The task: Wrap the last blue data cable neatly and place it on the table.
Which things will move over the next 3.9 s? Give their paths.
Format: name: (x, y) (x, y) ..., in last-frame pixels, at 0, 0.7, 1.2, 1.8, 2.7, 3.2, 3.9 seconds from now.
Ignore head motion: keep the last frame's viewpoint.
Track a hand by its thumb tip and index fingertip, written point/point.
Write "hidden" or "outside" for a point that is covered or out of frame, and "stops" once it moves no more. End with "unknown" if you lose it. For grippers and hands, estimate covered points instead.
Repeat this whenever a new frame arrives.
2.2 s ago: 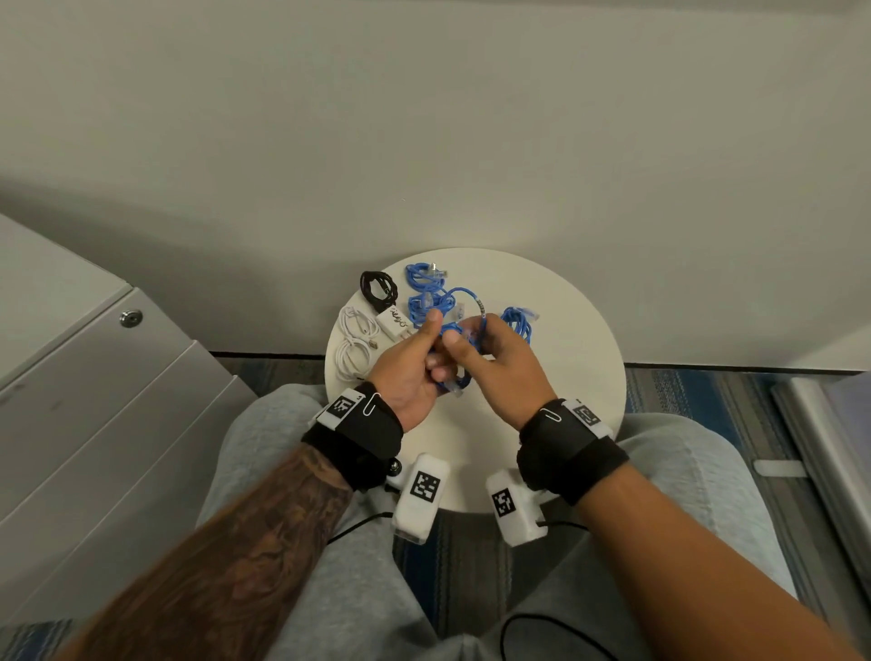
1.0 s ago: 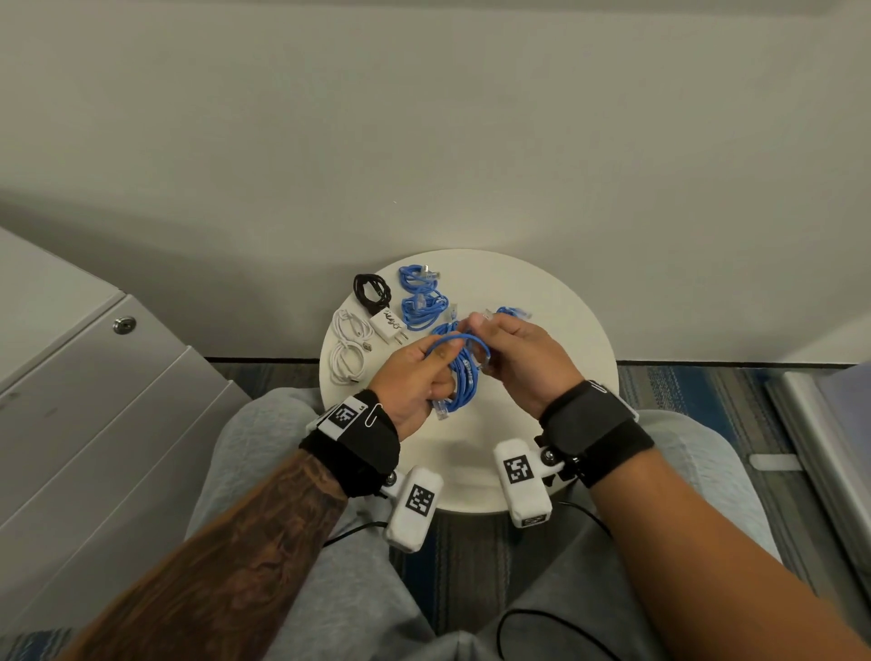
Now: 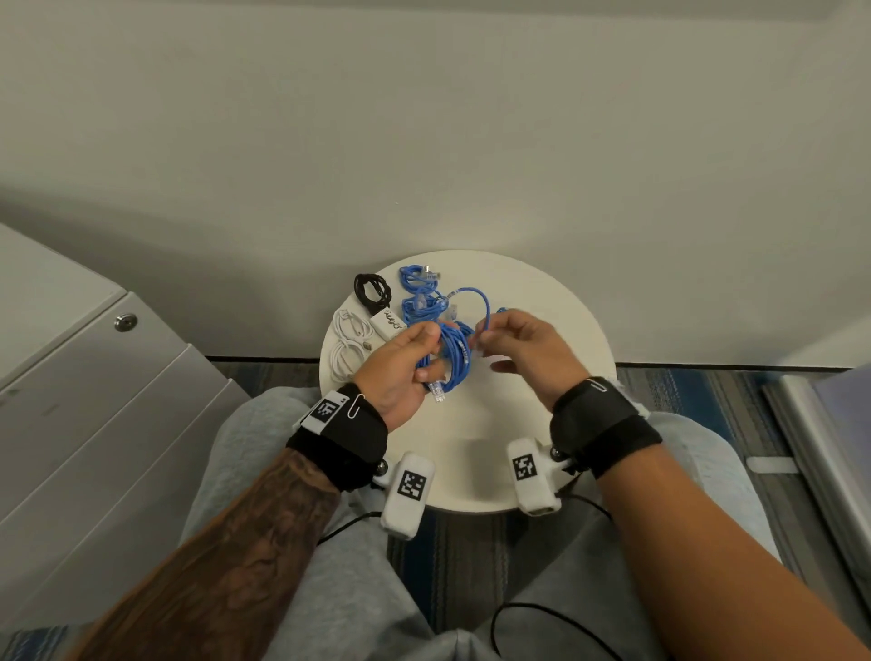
coiled blue network cable: (449, 356) (455, 363) (459, 369) (454, 369) (462, 385) (467, 380) (456, 363)
left hand: (432, 328)/(450, 331) (440, 336)/(460, 332) (449, 344)/(464, 342) (451, 340)/(466, 337) (470, 356)/(467, 367) (465, 356)/(471, 348) (449, 345)/(461, 332)
right hand: (484, 338)/(478, 332) (458, 339)/(448, 323) (472, 320)/(475, 349) (458, 329)/(441, 344) (499, 300)/(502, 315) (512, 287)/(515, 301) (473, 334)/(451, 345)

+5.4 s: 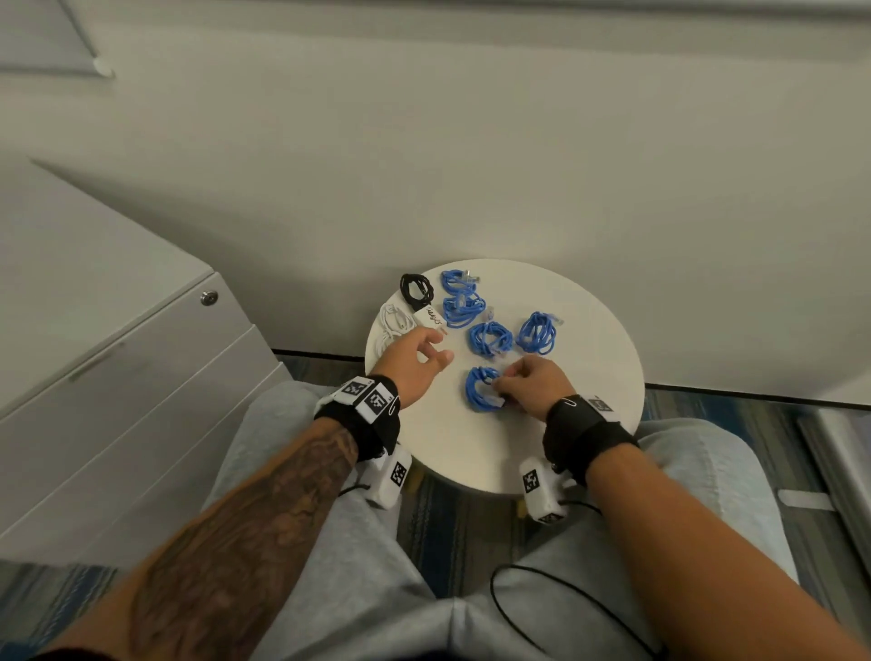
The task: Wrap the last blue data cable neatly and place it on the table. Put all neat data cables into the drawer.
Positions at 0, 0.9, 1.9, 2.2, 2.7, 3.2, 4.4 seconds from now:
white cabinet drawer with lock: (109, 386) (109, 386) (133, 390) (130, 395) (150, 440) (184, 520) (265, 379)
left hand: (451, 351)/(443, 340) outside outside outside (181, 339)/(164, 338) (298, 378)/(292, 376) (392, 314)/(385, 312)
right hand: (492, 382)/(504, 382) (358, 488)/(360, 486) (371, 519)/(368, 524) (373, 527)/(371, 527) (390, 532)/(395, 533) (389, 533)/(391, 529) (396, 523)/(397, 527)

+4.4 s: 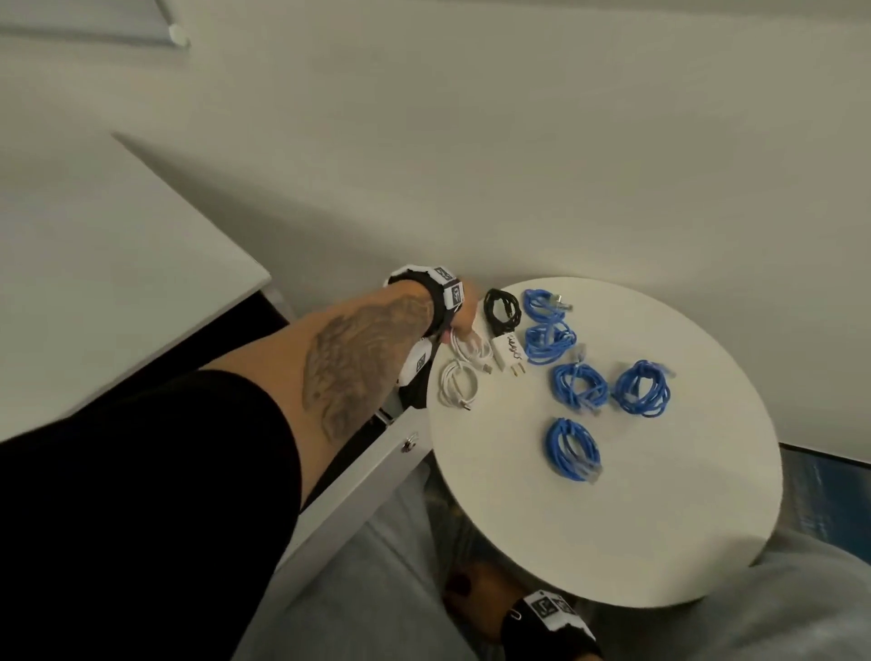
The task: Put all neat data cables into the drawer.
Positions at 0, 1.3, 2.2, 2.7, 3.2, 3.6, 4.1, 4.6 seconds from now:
coiled white cable: (471, 349) (301, 425) (301, 425) (301, 425) (301, 425) (301, 425) (301, 425) hidden
coiled white cable: (457, 386) (457, 386) (246, 473) stops
black cable with white charger: (505, 327) (505, 327) (505, 327) (505, 327) (503, 323) (286, 292) (192, 441) hidden
left hand: (465, 338)/(456, 334) (457, 378)/(450, 356) (249, 451)/(256, 442) (467, 265)/(466, 258) (488, 293)/(494, 287) (292, 239)/(305, 233) (244, 400)/(262, 388) (519, 272)/(497, 283)
right hand: (445, 586)/(445, 585) (439, 582)/(441, 576) (451, 582)/(453, 594) (453, 586)/(456, 577) (449, 557)/(452, 513) (432, 603)/(441, 585) (450, 569)/(441, 546) (443, 574)/(451, 527)

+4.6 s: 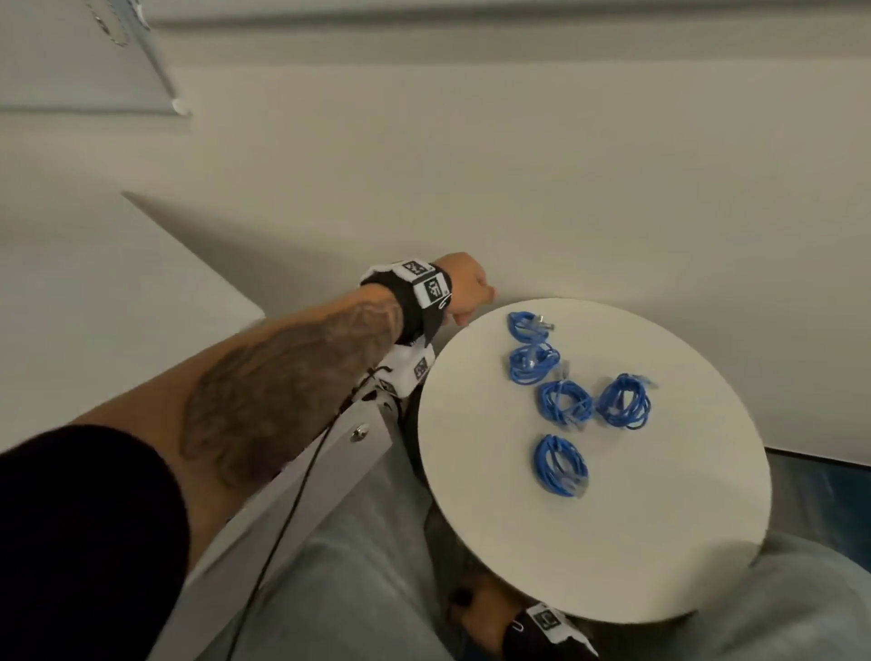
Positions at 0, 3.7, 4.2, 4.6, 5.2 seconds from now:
coiled blue network cable: (565, 402) (565, 402) (565, 402) (565, 402) (481, 327)
white cabinet drawer with lock: hidden (276, 604) (307, 591) (262, 583) (262, 583)
left hand: (498, 296)/(479, 307) (328, 523)/(307, 519) (359, 542)/(312, 540) (581, 363)/(550, 361) (466, 313)/(469, 302)
right hand: (443, 598)/(452, 551) (445, 607)/(454, 605) (451, 605)/(462, 572) (464, 604)/(470, 558) (462, 601)/(465, 560)

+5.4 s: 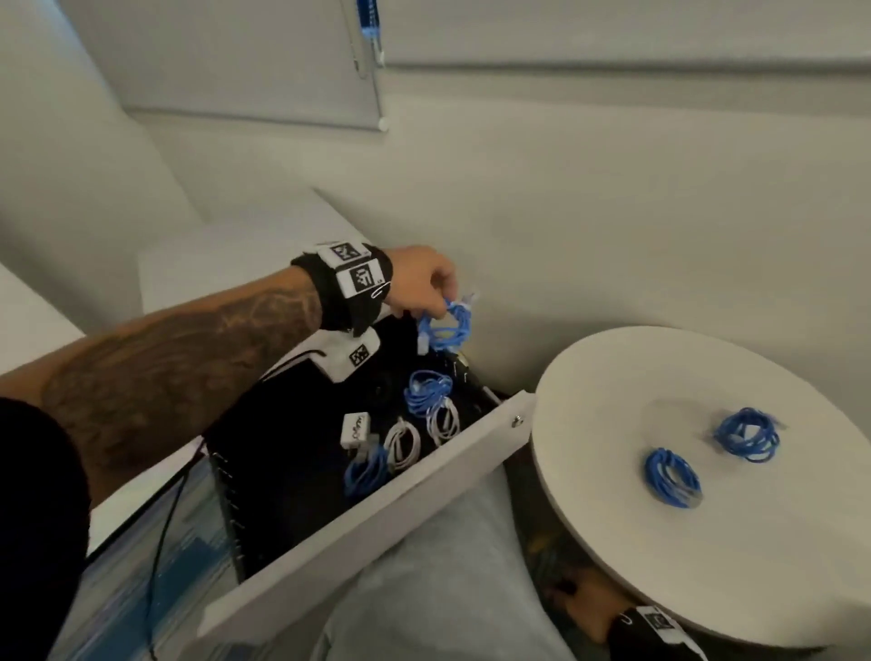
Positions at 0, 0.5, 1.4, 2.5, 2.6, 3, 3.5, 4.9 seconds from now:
coiled blue network cable: (672, 478) (672, 478) (680, 433) hidden hidden hidden hidden hidden
coiled blue network cable: (445, 324) (436, 432) (436, 432) (436, 432) (436, 432) (436, 432) (436, 432) hidden
coiled blue network cable: (747, 435) (747, 435) (747, 435) (747, 435) (747, 435) (767, 439) (501, 305) hidden
white cabinet drawer with lock: (381, 521) (381, 521) (381, 521) (381, 521) (381, 521) (381, 521) (381, 521) (336, 399)
left hand: (441, 312)/(448, 303) (428, 396)/(428, 401) (677, 412)/(671, 405) (675, 322)/(655, 323) (737, 361)/(709, 356) (785, 466)/(740, 431) (522, 335)/(500, 292) (357, 375)/(359, 307)
right hand: (528, 593)/(531, 570) (542, 583)/(547, 589) (554, 586)/(547, 576) (543, 574)/(532, 558) (549, 572)/(543, 552) (559, 587)/(563, 577) (554, 586)/(542, 568) (533, 590)/(537, 594)

